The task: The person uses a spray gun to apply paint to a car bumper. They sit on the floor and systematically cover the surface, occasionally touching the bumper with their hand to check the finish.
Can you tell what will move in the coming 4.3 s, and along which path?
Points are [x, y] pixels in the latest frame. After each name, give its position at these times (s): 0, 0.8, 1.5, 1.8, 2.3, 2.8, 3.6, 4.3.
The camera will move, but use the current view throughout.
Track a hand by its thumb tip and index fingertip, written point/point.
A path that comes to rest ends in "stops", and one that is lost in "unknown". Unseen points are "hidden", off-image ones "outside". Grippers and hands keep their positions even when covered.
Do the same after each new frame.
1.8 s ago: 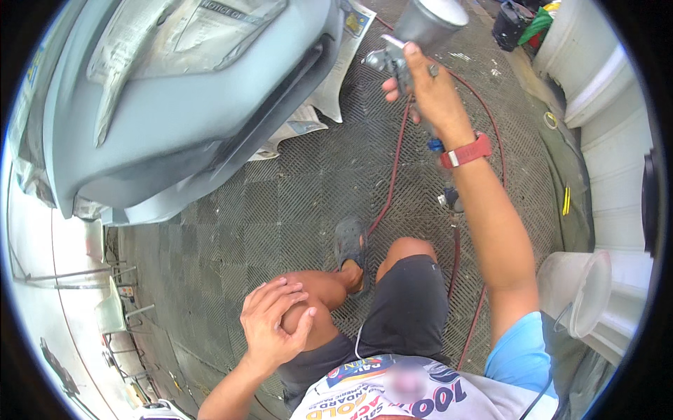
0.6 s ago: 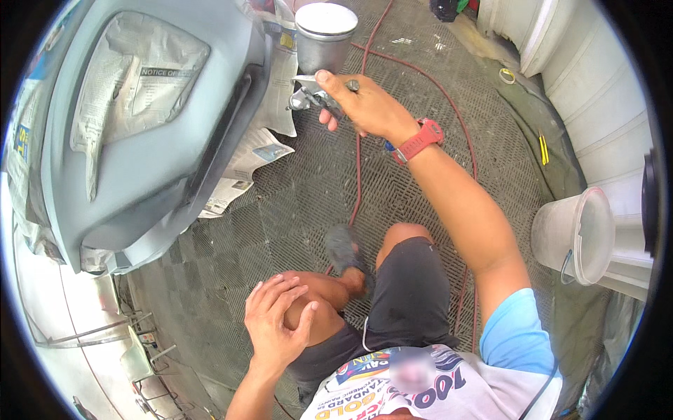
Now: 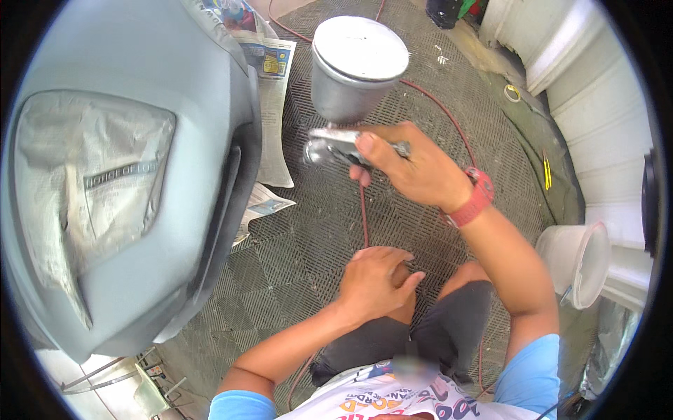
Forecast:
metal spray gun with paint cup: [347, 121] [335, 62] [319, 39] [324, 74] [319, 57] [290, 67] [296, 75] [309, 39]
left hand: [419, 277]/[408, 258] [377, 208]/[362, 202] [369, 256]/[358, 240] [366, 255]/[355, 242] [360, 268]/[348, 258] [361, 265]/[343, 262] [361, 269]/[347, 256] [365, 265]/[349, 259]
right hand: [353, 135]/[346, 155] [340, 66]/[323, 91] [320, 33]/[306, 57] [340, 79]/[322, 101] [322, 47]/[310, 76] [293, 64]/[281, 88] [301, 70]/[291, 98] [317, 19]/[313, 54]

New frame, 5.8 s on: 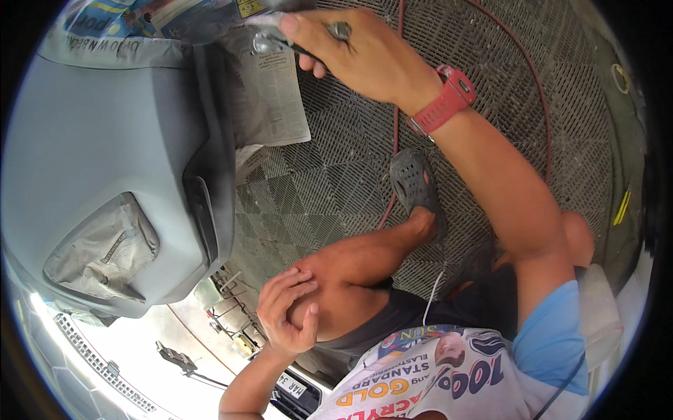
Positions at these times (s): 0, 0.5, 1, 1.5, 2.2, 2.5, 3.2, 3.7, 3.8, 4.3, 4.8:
metal spray gun with paint cup: [276, 34] [288, 187] [265, 111] [240, 148] [201, 13] outside outside outside outside outside [159, 21]
left hand: [318, 304]/[312, 287] [328, 304]/[321, 285] [333, 303]/[324, 286] [340, 295]/[331, 278] [395, 253]/[389, 223] [410, 292]/[397, 270] [459, 296]/[439, 285] [462, 306]/[439, 295] [462, 306]/[439, 294] [459, 303]/[438, 298] [453, 317]/[441, 308]
right hand: [277, 35]/[277, 39] [306, 229]/[293, 196] [260, 151]/[275, 121] [231, 177]/[264, 165] [182, 17]/[224, 33] outside outside outside outside outside [130, 29]/[180, 26]

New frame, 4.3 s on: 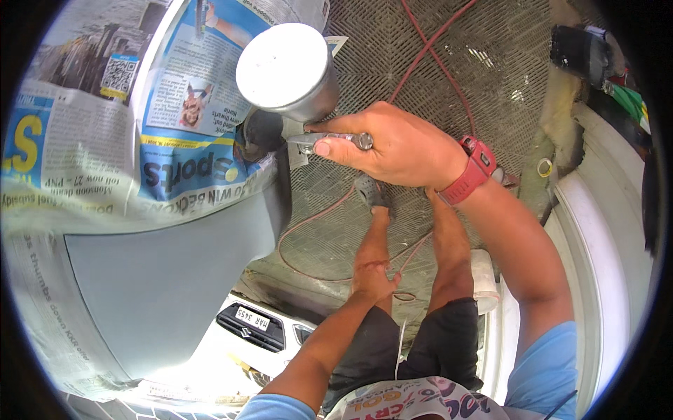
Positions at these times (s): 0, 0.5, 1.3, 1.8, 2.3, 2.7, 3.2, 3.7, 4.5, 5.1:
metal spray gun with paint cup: [307, 118] [315, 199] [340, 259] [311, 303] [421, 416] [474, 414] hidden hidden hidden hidden
left hand: [398, 275]/[387, 270] [393, 277]/[386, 271] [392, 299]/[389, 292] [366, 324]/[366, 314] [320, 315]/[320, 308] [285, 281]/[287, 273] [333, 302]/[328, 247] unknown
right hand: [316, 153]/[329, 151] [326, 236]/[332, 208] [332, 278]/[335, 250] [313, 316]/[311, 296] [395, 412]/[422, 407] [454, 418]/[488, 407] unknown

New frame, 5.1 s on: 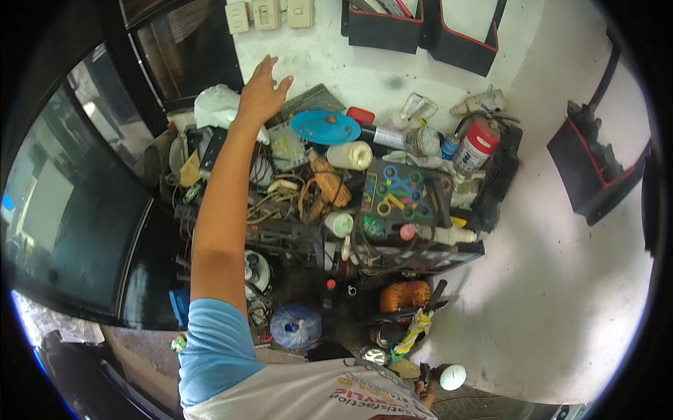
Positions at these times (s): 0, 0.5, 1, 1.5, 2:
metal spray gun with paint cup: [432, 375] [431, 372] [429, 369] [407, 382] [405, 400]
left hand: [295, 78]/[276, 59] [316, 34]/[297, 11] [283, 28]/[260, 15] unknown
right hand: [420, 382]/[430, 375] [414, 367]/[422, 364] [411, 362]/[418, 361] [389, 375]/[396, 375] [394, 394]/[405, 394]

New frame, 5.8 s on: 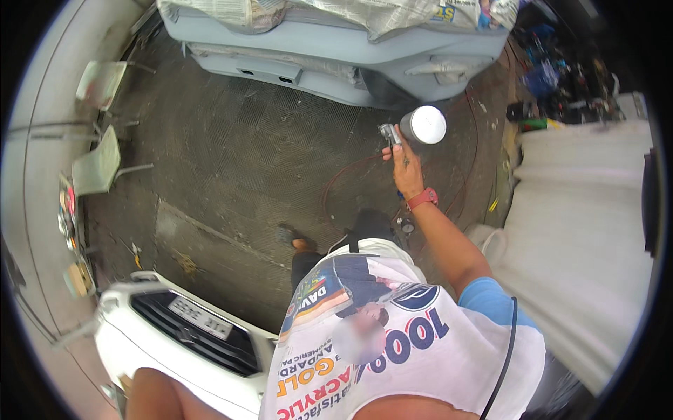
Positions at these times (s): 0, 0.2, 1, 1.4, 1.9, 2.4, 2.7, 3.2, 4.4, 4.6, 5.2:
metal spray gun with paint cup: [402, 132] [401, 142] [409, 125] [378, 119] [380, 122] [381, 124] [377, 116] [369, 109] [409, 128] [409, 125] [413, 123]
right hand: [396, 146]/[395, 128] [389, 147]/[395, 130] [410, 125]/[398, 123] [384, 120]/[376, 111] [385, 125]/[382, 114] [384, 127]/[383, 111] [370, 119]/[383, 107] [364, 115]/[375, 100] [407, 130]/[410, 123] [409, 129]/[410, 121] [410, 123]/[413, 119]

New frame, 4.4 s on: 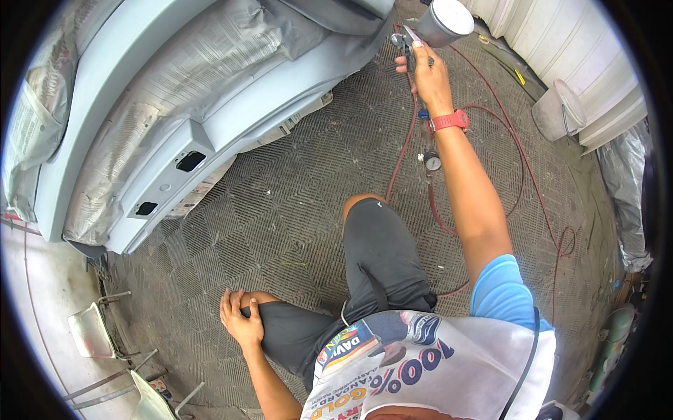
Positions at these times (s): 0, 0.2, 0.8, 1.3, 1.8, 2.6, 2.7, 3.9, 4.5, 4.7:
metal spray gun with paint cup: [414, 41] [410, 37] [410, 28] [385, 15] [367, 3] outside outside outside outside [405, 26]
left hand: [253, 301]/[241, 292] [253, 301]/[241, 292] [253, 300]/[242, 291] [254, 299]/[242, 290] [256, 295]/[244, 287] [260, 283]/[248, 273] stops
right hand: [418, 38]/[405, 42] [417, 34]/[402, 38] [410, 23]/[400, 31] [394, 9]/[378, 16] outside/[358, 8] outside outside outside outside/[384, 0] [408, 15]/[391, 32]

